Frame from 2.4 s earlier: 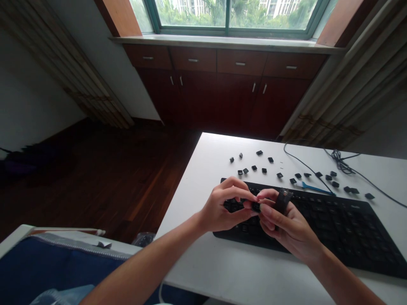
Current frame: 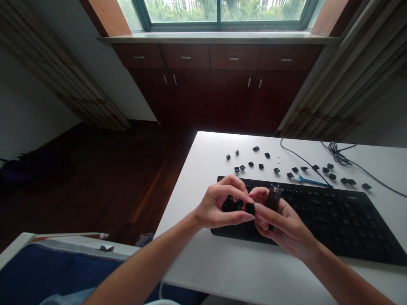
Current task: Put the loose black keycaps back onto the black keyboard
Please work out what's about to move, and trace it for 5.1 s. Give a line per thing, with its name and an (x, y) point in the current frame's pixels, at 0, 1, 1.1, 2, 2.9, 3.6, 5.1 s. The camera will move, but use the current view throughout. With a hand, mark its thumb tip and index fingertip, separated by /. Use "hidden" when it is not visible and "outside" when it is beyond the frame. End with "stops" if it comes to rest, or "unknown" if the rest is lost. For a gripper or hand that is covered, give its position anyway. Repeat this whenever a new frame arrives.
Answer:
black tool with metal end: (273, 199) (273, 199) (274, 199) (268, 202) outside (266, 294) (303, 296)
black keycap: (251, 208) (250, 211) (250, 211) (246, 216) (211, 276) (227, 243) (261, 272)
left hand: (251, 221)/(254, 205) (249, 223)/(253, 209) (249, 223)/(253, 208) (249, 229)/(244, 211) (217, 290)/(206, 273) (232, 254)/(226, 237) (273, 297)/(257, 265)
right hand: (257, 207)/(250, 197) (258, 208)/(250, 200) (257, 208)/(250, 200) (248, 208)/(244, 205) (237, 288)/(219, 287) (262, 282)/(244, 265) (292, 281)/(268, 263)

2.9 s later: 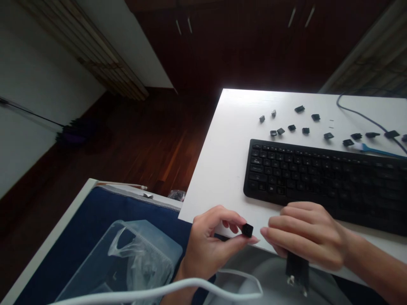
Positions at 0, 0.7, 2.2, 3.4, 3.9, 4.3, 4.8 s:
black tool with metal end: (297, 269) (311, 256) (372, 270) (375, 275) (361, 263) (359, 260) (332, 207)
black keycap: (247, 230) (265, 205) (309, 237) (310, 236) (312, 227) hidden hidden
left hand: (255, 243)/(243, 227) (269, 215)/(264, 199) (320, 260)/(303, 230) (327, 258)/(309, 229) (322, 239)/(315, 230) (316, 237)/(312, 226) (287, 213)/(294, 204)
right hand: (276, 245)/(259, 241) (305, 245)/(283, 227) (355, 253)/(319, 230) (358, 256)/(320, 232) (351, 247)/(319, 227) (344, 241)/(321, 223) (318, 197)/(309, 185)

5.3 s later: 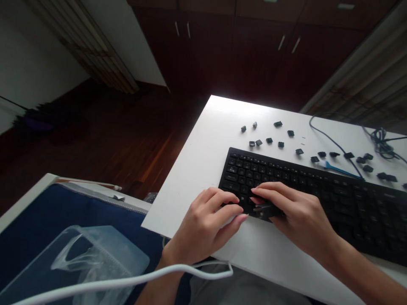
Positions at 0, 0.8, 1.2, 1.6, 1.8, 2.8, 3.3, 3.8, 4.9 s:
black tool with metal end: (268, 210) (306, 205) (335, 185) (316, 178) (365, 207) (363, 214) outside outside outside
black keycap: (255, 125) (255, 125) (255, 125) (255, 125) (255, 125) (255, 125) (255, 125) (255, 125) (263, 133)
left hand: (238, 217)/(242, 213) (236, 221)/(240, 220) (258, 224)/(256, 192) (251, 219)/(249, 188) (240, 209)/(237, 181) (235, 203)/(237, 180) (266, 166)/(265, 145) (259, 128)/(263, 123) (272, 139)/(263, 134)
right hand: (269, 203)/(254, 193) (269, 193)/(280, 205) (294, 171)/(301, 193) (284, 160)/(293, 194) (291, 165)/(300, 209) (327, 205)/(329, 205) (394, 213)/(388, 199) outside outside

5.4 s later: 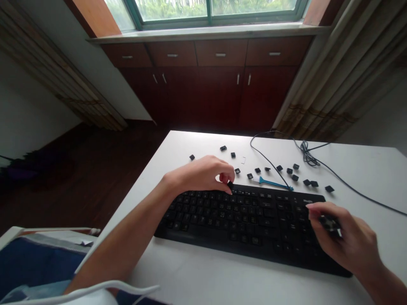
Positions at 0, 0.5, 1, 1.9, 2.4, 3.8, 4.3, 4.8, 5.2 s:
black tool with metal end: (331, 225) (321, 238) (319, 235) (278, 253) (236, 258) (234, 260) stops
black keycap: (230, 186) (233, 187) (234, 205) hidden hidden hidden hidden hidden hidden
left hand: (232, 191)/(230, 185) (232, 191)/(234, 189) (237, 217)/(238, 207) (182, 230)/(188, 208) (188, 234)/(191, 215) (188, 232)/(191, 216) (187, 232)/(190, 215) (187, 232)/(190, 216) (193, 236)/(203, 216)
right hand: (314, 216)/(312, 210) (311, 230)/(303, 222) (310, 227)/(302, 219) (284, 241)/(265, 225) (235, 242)/(228, 224) (232, 244)/(224, 228) (231, 242)/(225, 225) (232, 242)/(224, 229) (231, 244)/(223, 229)

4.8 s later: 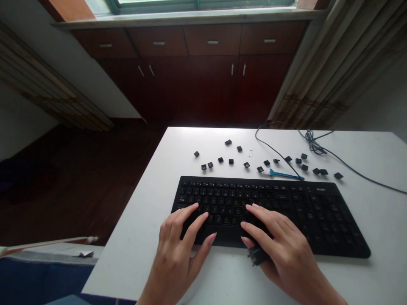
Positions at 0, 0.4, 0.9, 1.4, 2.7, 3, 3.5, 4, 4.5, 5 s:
black tool with metal end: (258, 255) (258, 255) (258, 255) (269, 226) (285, 192) (296, 188) (301, 195) (287, 206) (275, 211) (269, 222)
black keycap: hidden hidden hidden hidden (254, 190) (264, 188) (261, 187) (257, 193) (253, 197) hidden
left hand: (204, 232)/(207, 215) (211, 235)/(220, 214) (215, 236)/(221, 213) (213, 236)/(215, 211) (252, 206)/(258, 188) (264, 195)/(268, 186) (261, 196)/(263, 185) (253, 197)/(257, 191) (255, 202)/(258, 196) (241, 192)/(246, 188)
right hand: (254, 238)/(244, 225) (253, 239)/(243, 225) (252, 239)/(244, 225) (268, 217)/(257, 199) (262, 195)/(260, 189) (272, 191)/(266, 185) (272, 195)/(266, 187) (273, 201)/(261, 189) (268, 205)/(256, 197) (281, 210)/(255, 204)

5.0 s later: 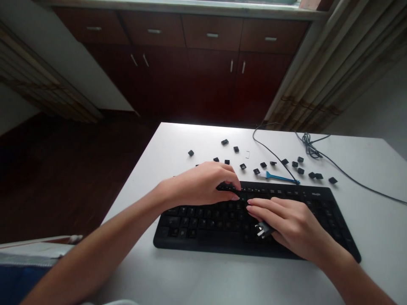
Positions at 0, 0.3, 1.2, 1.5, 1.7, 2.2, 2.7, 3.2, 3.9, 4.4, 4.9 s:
black tool with metal end: (265, 229) (263, 229) (265, 228) (301, 221) (305, 195) (281, 192) (316, 201) (277, 229) (275, 229) (252, 242) (251, 241)
left hand: (236, 197)/(242, 193) (238, 200)/(241, 196) (238, 202)/(242, 199) (237, 197)/(240, 195) (235, 194)/(236, 192) (231, 188)/(227, 184) (229, 188)/(225, 184) (210, 167)/(211, 168) (196, 161)/(196, 157) (196, 163)/(196, 161) (202, 165)/(205, 160)
right hand: (277, 216)/(251, 210) (276, 214)/(249, 209) (265, 217)/(248, 210) (267, 207)/(280, 221) (278, 188)/(281, 202) (262, 187)/(281, 215) (267, 181)/(284, 218) (258, 217)/(272, 229) (269, 215)/(259, 200) (247, 228)/(237, 217) (246, 228)/(237, 218)

